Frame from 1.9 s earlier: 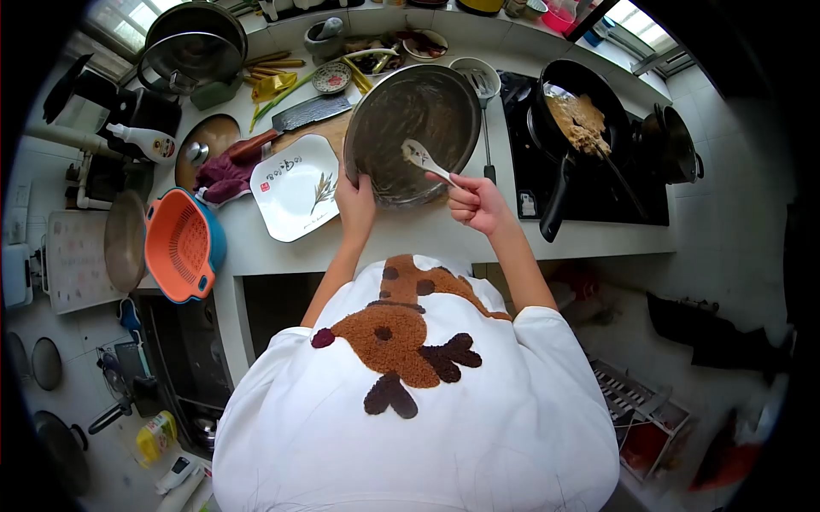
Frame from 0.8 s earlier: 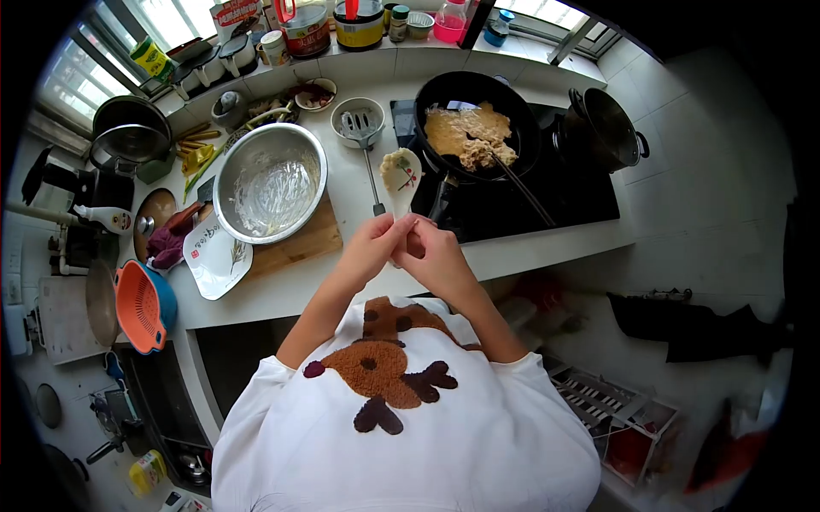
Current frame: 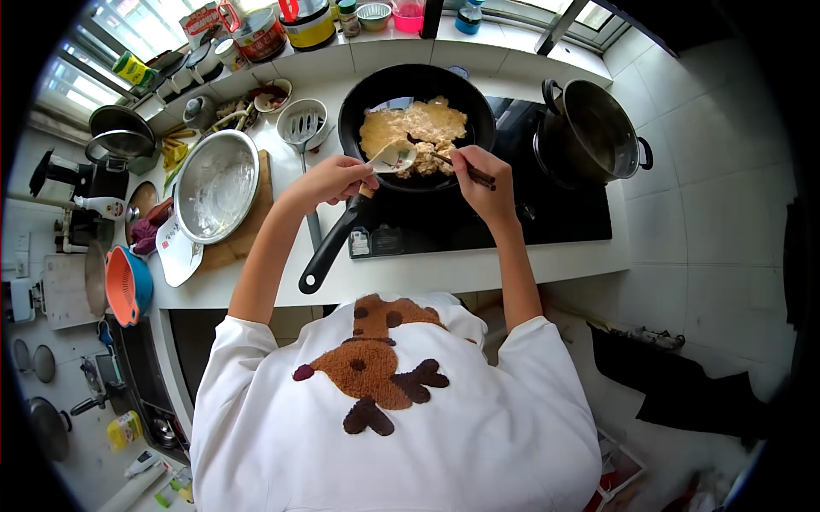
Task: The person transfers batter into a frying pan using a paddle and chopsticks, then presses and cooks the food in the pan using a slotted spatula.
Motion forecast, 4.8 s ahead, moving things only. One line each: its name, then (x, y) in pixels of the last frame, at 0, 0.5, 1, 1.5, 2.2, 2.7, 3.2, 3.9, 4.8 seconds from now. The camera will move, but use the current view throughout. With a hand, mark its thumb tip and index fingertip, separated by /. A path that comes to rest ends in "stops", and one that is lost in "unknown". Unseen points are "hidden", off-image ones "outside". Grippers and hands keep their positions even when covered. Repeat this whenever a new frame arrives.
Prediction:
white ceramic spoon: (389, 160) (400, 149) (402, 147) (396, 148) (406, 145) (384, 148) (375, 142) (381, 143) (387, 147)
pair of dark chopsticks: (466, 169) (498, 200) (457, 201) (501, 204) (451, 204) (486, 194) (490, 193) (493, 153) (503, 148)
left hand: (371, 163)/(373, 185) (388, 150)/(375, 164) (391, 150)/(378, 164) (377, 162)/(379, 150) (381, 163)/(387, 147) (354, 166)/(366, 142) (350, 156)/(357, 136) (363, 143)/(362, 140) (370, 139)/(368, 140)
right hand: (455, 151)/(461, 154) (493, 180)/(496, 191) (449, 198)/(455, 197) (524, 199)/(505, 198) (456, 211)/(458, 208) (510, 197)/(497, 197) (506, 190)/(500, 188) (489, 138)/(488, 140) (495, 135)/(493, 138)

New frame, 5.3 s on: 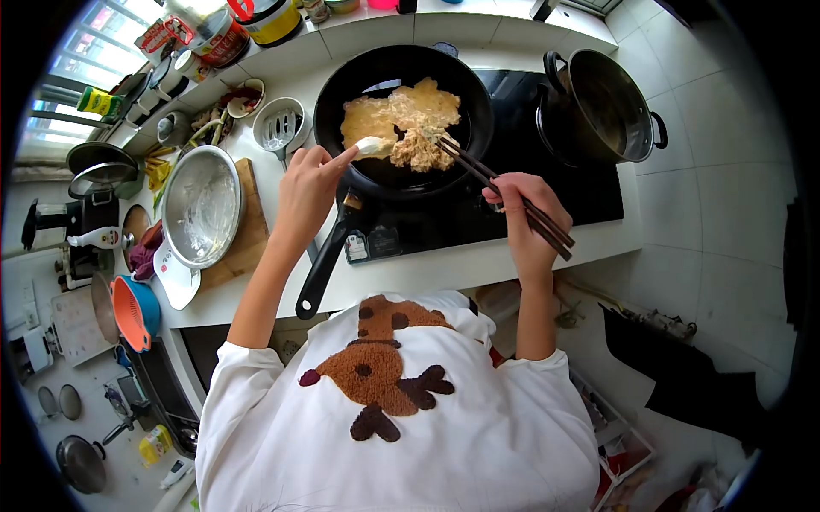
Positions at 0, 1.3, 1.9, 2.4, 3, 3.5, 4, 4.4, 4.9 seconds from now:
white ceramic spoon: (369, 148) (356, 146) (363, 149) (356, 130) (366, 148) (370, 150) (366, 142) (366, 138) (379, 148)
pair of dark chopsticks: (504, 193) (473, 203) (418, 221) (454, 212) (456, 227) (447, 182) (454, 200) (474, 184) (458, 209)
left hand: (342, 166)/(358, 147) (329, 171)/(345, 144) (342, 180)/(352, 152) (325, 167)/(333, 137) (319, 181)/(348, 149) (323, 181)/(349, 150) (322, 175)/(339, 146) (341, 172)/(340, 156) (354, 178)/(355, 169)
right hand: (502, 180)/(502, 181) (468, 197)/(471, 192) (413, 249)/(423, 237) (448, 216)/(455, 206) (473, 245)/(472, 234) (496, 203)/(480, 200) (482, 205)/(468, 203) (513, 206)/(497, 200) (502, 214)/(484, 210)

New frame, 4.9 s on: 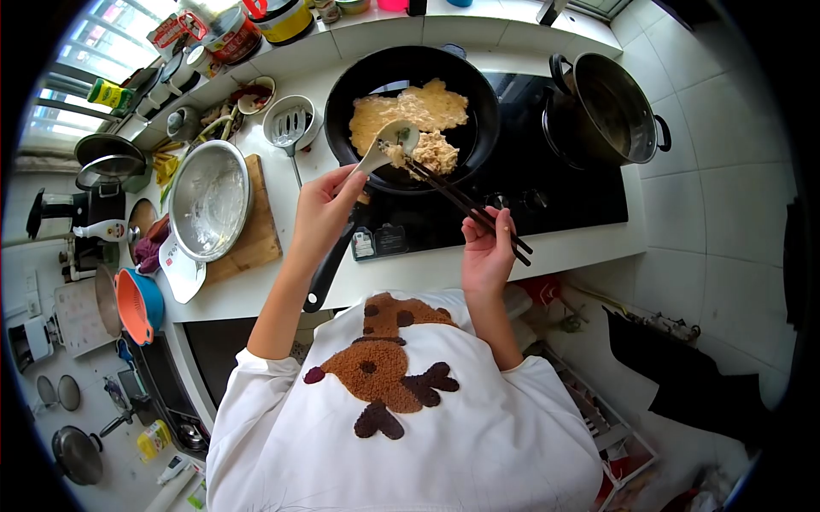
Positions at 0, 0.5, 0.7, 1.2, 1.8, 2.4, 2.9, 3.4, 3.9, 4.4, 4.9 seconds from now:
white ceramic spoon: (388, 145) (380, 151) (376, 151) (356, 163) (228, 216) (228, 239) stops
pair of dark chopsticks: (465, 205) (504, 203) (448, 208) (425, 214) (450, 184) (429, 196) (296, 218) (227, 233) (201, 222) (189, 195) (291, 160)
slotted metal spatula with grey handle: (297, 174) (297, 174) (297, 174) (297, 174) (297, 174) (297, 174) (297, 174) (297, 174) (297, 174) (289, 172) (433, 212)
left hand: (364, 171)/(365, 164) (354, 177)/(357, 170) (344, 186)/(349, 176) (313, 201)/(324, 194) (219, 230)/(222, 227) (215, 250)/(210, 252) (304, 245)/(326, 234) (229, 236)/(242, 224) (205, 246)/(215, 233) (187, 226)/(197, 216) (283, 168)/(289, 164)
right hand: (509, 211)/(491, 207) (539, 209)/(521, 201) (493, 207)/(473, 205) (473, 211)/(453, 209) (469, 177)/(463, 172) (424, 190)/(426, 184) (303, 240)/(286, 218) (266, 253)/(236, 241) (307, 221)/(333, 215) (268, 190)/(281, 198) (414, 268)/(423, 285)

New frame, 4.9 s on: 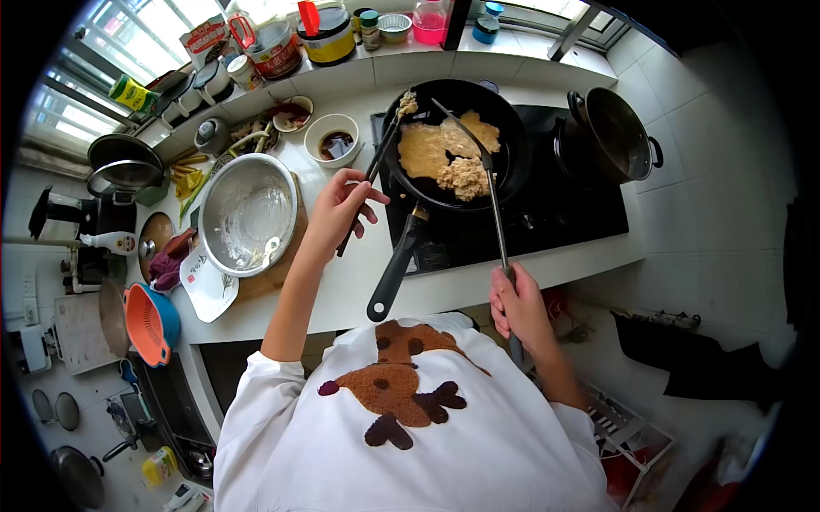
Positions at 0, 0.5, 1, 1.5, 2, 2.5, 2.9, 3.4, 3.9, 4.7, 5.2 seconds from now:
pair of dark chopsticks: (373, 173) (443, 174) (450, 195) (423, 180) (432, 188) (426, 194) (412, 173) (430, 181) (427, 186) (423, 173) (416, 179)
slotted metal spatula with grey handle: (497, 224) (520, 243) (519, 234) (523, 250) (516, 248) (529, 231) (526, 247) (506, 253) (533, 232) (499, 242) (514, 235)
left hand: (366, 179)/(368, 177) (433, 189)/(429, 188) (432, 212)/(434, 213) (416, 194)/(422, 200) (425, 207)/(429, 195) (416, 210)/(412, 199) (399, 202)/(393, 201) (411, 209)/(409, 208) (410, 211)/(408, 210) (397, 202)/(397, 200) (384, 210)/(384, 205)
right hand: (491, 269)/(496, 284) (519, 290)/(521, 301) (517, 271)/(520, 288) (527, 303)/(529, 314) (516, 295)/(520, 305) (528, 268)/(529, 286) (528, 296)/(528, 307) (513, 308)/(525, 307) (531, 264)/(529, 277) (530, 268)/(529, 284) unknown

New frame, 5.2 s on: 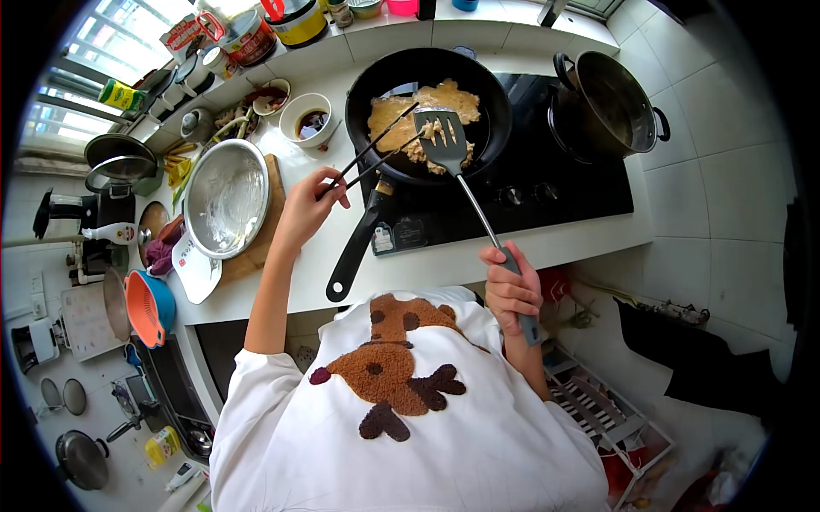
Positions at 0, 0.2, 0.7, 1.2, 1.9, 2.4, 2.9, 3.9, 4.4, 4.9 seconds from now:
pair of dark chopsticks: (374, 152) (371, 162) (384, 153) (379, 163) (369, 161) (377, 156) (383, 146) (377, 156) (389, 164) (368, 175)
slotted metal spatula with grey handle: (481, 209) (488, 207) (484, 202) (469, 201) (477, 197) (491, 199) (539, 187) (493, 199) (531, 191) (520, 195)
left hand: (341, 186)/(342, 181) (339, 189)/(340, 184) (358, 174)/(369, 178) (350, 180)/(362, 181) (338, 182)/(349, 173) (342, 179)/(356, 175) (362, 155)/(372, 167) (366, 171)/(385, 183) (382, 162)/(386, 173) (358, 173)/(358, 181)

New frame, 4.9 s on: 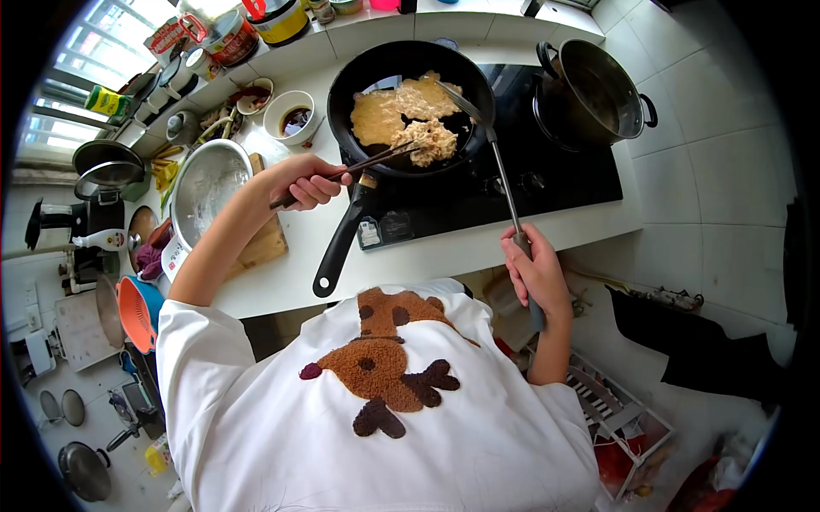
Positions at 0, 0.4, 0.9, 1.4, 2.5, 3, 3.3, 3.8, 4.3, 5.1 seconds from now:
pair of dark chopsticks: (352, 169) (339, 177) (349, 155) (331, 127) (216, 220) (221, 231) stops
slotted metal spatula with grey handle: (505, 183) (512, 167) (505, 175) (500, 177) (375, 209) (469, 160) (491, 147) (483, 146) (459, 139) (466, 109)
black frying pan: (411, 109) (411, 109) (411, 109) (411, 109) (411, 109) (416, 111) (421, 119) (394, 115) stops
left hand: (341, 167)/(340, 175) (322, 175)/(323, 193) (343, 153)/(341, 172) (312, 134)/(297, 145) (207, 252)/(203, 253) (326, 253)/(327, 231) (301, 234)/(298, 217) (281, 236)/(277, 218) stops
right hand: (506, 238)/(506, 241) (514, 219)/(515, 213) (515, 212)/(512, 216) (513, 216)/(509, 222) (384, 240)/(381, 240) (495, 193)/(500, 195) (527, 169)/(538, 170) (522, 160)/(532, 160) (498, 137)/(512, 136) (510, 108)/(527, 109)

